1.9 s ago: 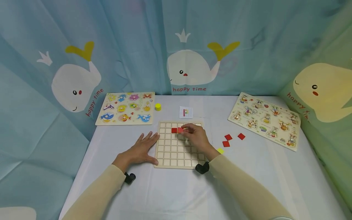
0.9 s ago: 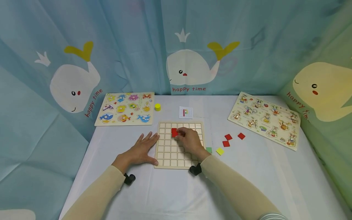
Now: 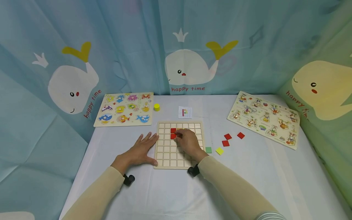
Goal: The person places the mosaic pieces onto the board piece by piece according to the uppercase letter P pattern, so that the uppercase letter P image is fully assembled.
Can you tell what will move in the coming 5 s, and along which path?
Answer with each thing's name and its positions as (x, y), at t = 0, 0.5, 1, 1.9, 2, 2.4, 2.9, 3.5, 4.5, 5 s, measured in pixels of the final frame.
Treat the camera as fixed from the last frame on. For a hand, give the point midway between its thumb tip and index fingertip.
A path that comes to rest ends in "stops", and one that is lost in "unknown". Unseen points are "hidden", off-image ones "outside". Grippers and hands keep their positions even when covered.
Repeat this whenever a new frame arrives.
red square tile: (241, 136) (241, 136) (241, 136) (241, 136) (241, 136) (240, 136) (238, 137) (239, 133) (222, 129) (208, 128)
right hand: (181, 136) (183, 133) (188, 131) (245, 131) (248, 133) (248, 137) (247, 139) (247, 134) (231, 129) (216, 128)

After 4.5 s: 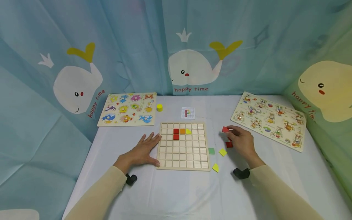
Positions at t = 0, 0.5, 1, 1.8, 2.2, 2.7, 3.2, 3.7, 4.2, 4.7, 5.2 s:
red square tile: (225, 130) (211, 129) (194, 130) (179, 137) (177, 139) (177, 142) stops
right hand: (234, 130) (220, 129) (202, 131) (187, 137) (184, 140) (183, 143) (183, 143) (185, 141) (187, 138) (203, 133) (235, 133)

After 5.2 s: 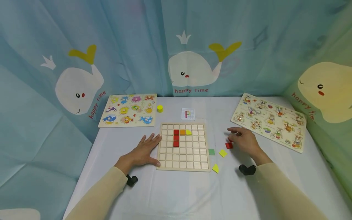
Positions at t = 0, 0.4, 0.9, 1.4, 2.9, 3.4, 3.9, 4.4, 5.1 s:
red square tile: (231, 138) (231, 138) (232, 139) (235, 135) (205, 136) (185, 142) (178, 145) (177, 149) (176, 150)
right hand: (235, 134) (239, 139) (240, 140) (242, 137) (213, 136) (193, 143) (185, 147) (184, 150) (184, 150)

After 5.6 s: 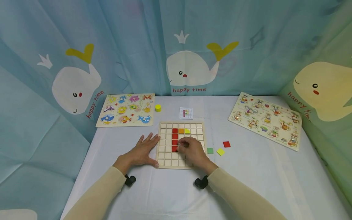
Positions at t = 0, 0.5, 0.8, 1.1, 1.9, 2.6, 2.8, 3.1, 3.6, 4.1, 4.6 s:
red square tile: (227, 144) (227, 144) (227, 144) (227, 144) (226, 144) (226, 144) (227, 143) (228, 140) (228, 136) (217, 132) (201, 135)
right hand: (184, 146) (200, 137) (221, 133) (231, 134) (233, 144) (234, 145) (234, 145) (235, 141) (235, 137) (226, 133) (209, 136)

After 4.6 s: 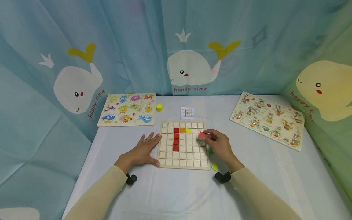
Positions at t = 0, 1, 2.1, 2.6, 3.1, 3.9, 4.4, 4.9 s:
red square tile: (202, 134) (178, 149) (176, 154) stops
right hand: (210, 136) (185, 150) (183, 155) (183, 156) (183, 156) (185, 151) (207, 141) (218, 146)

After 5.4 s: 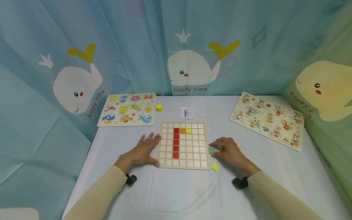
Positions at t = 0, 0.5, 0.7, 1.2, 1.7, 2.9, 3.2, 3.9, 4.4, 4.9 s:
green square tile: (211, 150) (211, 149) (212, 149) (212, 149) (214, 143) (184, 139) (183, 141) stops
right hand: (218, 150) (219, 150) (219, 151) (219, 150) (222, 145) (192, 140) (191, 142) (190, 143) (190, 142) (196, 138)

